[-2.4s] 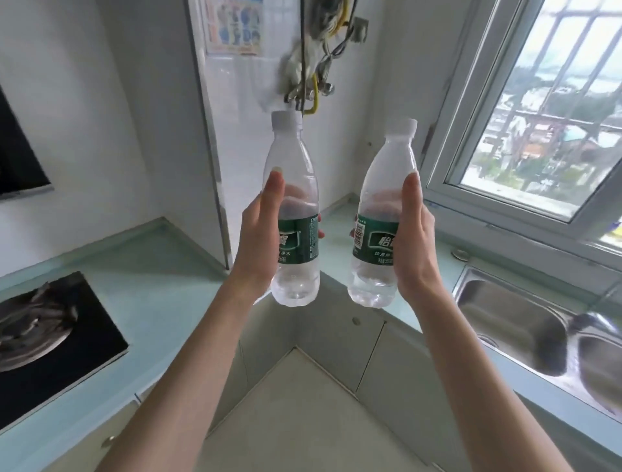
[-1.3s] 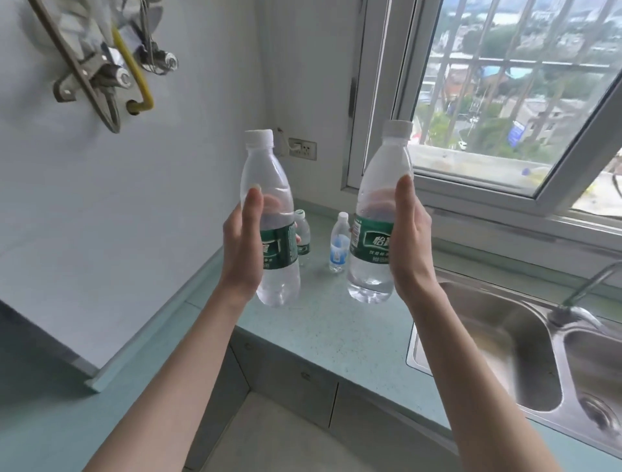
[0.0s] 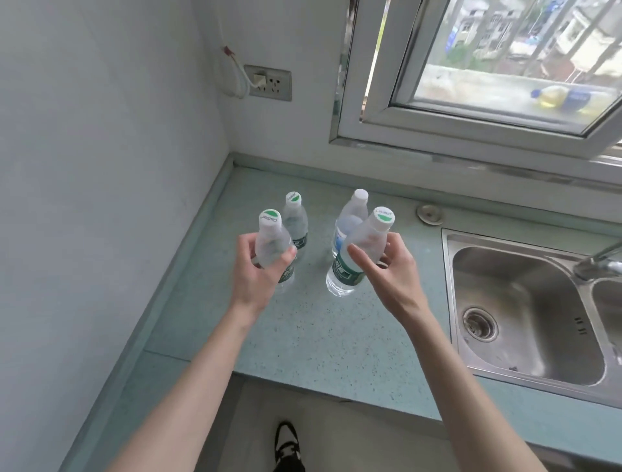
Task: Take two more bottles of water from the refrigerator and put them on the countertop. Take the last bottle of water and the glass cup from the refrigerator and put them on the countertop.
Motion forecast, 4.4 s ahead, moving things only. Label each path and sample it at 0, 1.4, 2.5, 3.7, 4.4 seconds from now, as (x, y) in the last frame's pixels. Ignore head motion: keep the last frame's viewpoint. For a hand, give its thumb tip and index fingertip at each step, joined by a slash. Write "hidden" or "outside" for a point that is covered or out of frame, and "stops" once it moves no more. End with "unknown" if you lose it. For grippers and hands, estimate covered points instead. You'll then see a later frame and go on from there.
white-capped water bottle with dark green label: (275, 251) (291, 270) (291, 270) hidden hidden
white-capped water bottle with dark green label: (358, 253) (347, 278) (347, 278) hidden hidden
left hand: (296, 251)/(271, 243) (306, 256)/(280, 231) outside unknown
right hand: (348, 248)/(364, 239) (336, 267)/(366, 230) unknown

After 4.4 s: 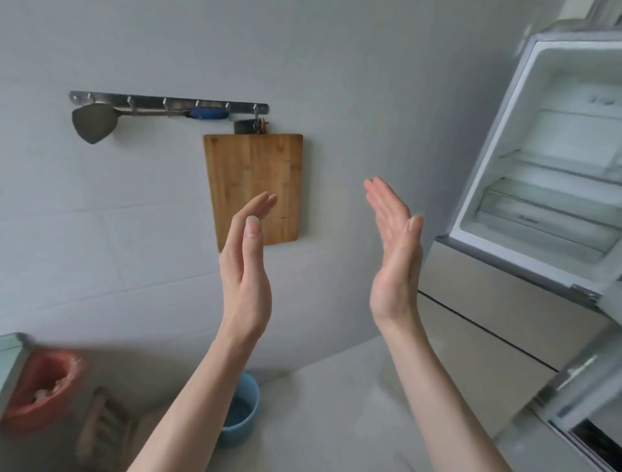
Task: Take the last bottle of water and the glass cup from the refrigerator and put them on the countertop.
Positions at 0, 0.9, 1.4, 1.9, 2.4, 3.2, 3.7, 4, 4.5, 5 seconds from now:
clear glass cup: hidden (620, 157) (620, 157) (620, 157) (620, 157) (620, 157) (620, 157) (618, 157) (603, 155) (594, 146)
left hand: (248, 219)/(269, 197) (424, 157)/(438, 146) (451, 146)/(465, 139) (508, 150)/(523, 144) (559, 141)/(574, 134) (601, 119)/(607, 118) outside/(621, 135) outside (617, 152)/(610, 149) (606, 137)/(602, 138)
right hand: (418, 212)/(374, 178) (544, 165)/(524, 150) (551, 152)/(544, 145) (609, 166)/(607, 155) outside outside outside outside outside outside

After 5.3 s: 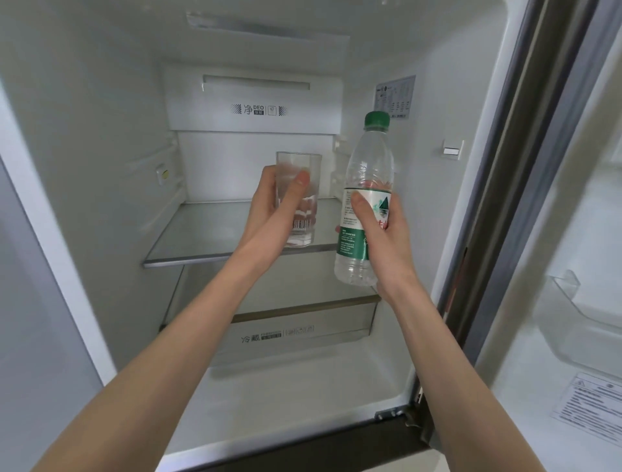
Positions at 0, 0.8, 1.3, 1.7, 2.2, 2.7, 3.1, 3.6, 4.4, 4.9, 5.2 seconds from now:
green-capped water bottle with white and green label: (366, 200) (383, 266) (415, 315) outside hidden hidden hidden hidden hidden hidden hidden
clear glass cup: (296, 200) (280, 294) (257, 340) (377, 445) hidden hidden hidden hidden hidden hidden hidden
left hand: (302, 172)/(303, 175) (281, 253)/(290, 253) (245, 271)/(294, 288) (378, 373)/(419, 371) unknown
right hand: (351, 193)/(361, 188) (354, 257)/(374, 244) (407, 281)/(396, 279) outside/(611, 421) unknown

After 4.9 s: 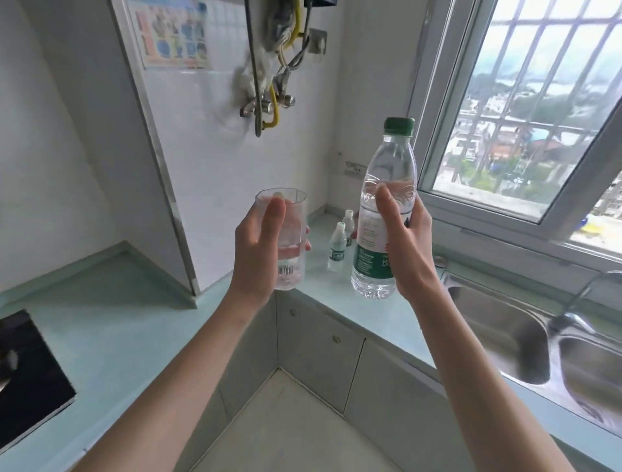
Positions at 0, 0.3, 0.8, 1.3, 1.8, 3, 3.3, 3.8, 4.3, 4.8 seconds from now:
green-capped water bottle with white and green label: (385, 209) (408, 174) (409, 173) (394, 176) (431, 202) (427, 255) (426, 256) stops
clear glass cup: (284, 238) (332, 196) (345, 191) (348, 192) (390, 205) (399, 254) (397, 258) stops
left hand: (279, 198)/(296, 210) (336, 163)/(335, 179) (359, 187)/(351, 181) (362, 194)/(355, 193) (403, 214)/(397, 202) (403, 264)/(399, 250) (402, 267)/(397, 253) (397, 269)/(393, 253) (394, 268)/(392, 252) (405, 247)/(396, 236)
right hand: (375, 186)/(372, 187) (403, 163)/(400, 166) (402, 168)/(408, 167) (387, 176)/(400, 176) (419, 204)/(438, 202) (417, 257)/(428, 255) (417, 258)/(427, 256) (415, 257)/(424, 257) (413, 261)/(424, 257) (426, 235)/(440, 234)

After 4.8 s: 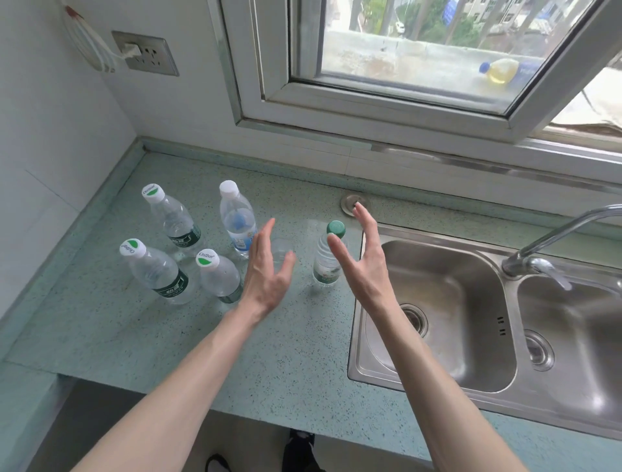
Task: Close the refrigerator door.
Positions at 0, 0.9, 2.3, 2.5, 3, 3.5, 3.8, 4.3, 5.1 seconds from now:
left hand: (293, 249)/(272, 218) (245, 6)/outside unknown
right hand: (328, 233)/(355, 202) outside unknown

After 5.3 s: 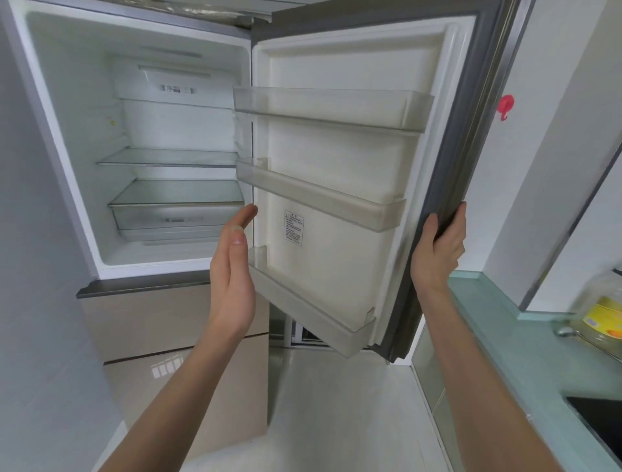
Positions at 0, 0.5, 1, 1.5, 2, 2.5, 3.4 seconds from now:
upper refrigerator door: (360, 185) (301, 194) (204, 193) (167, 165) (166, 149) (173, 144) (182, 142)
left hand: (235, 231)/(253, 206) (80, 296)/(133, 246) outside (14, 223)/(7, 192) (47, 198)/outside (70, 192)/(22, 147) (89, 195)/(49, 159)
right hand: (436, 219)/(465, 206) (351, 258)/(388, 234) (217, 263)/(211, 231) (156, 222)/(156, 205) (124, 215)/(146, 177) (138, 205)/(151, 170) (144, 200)/(159, 172)

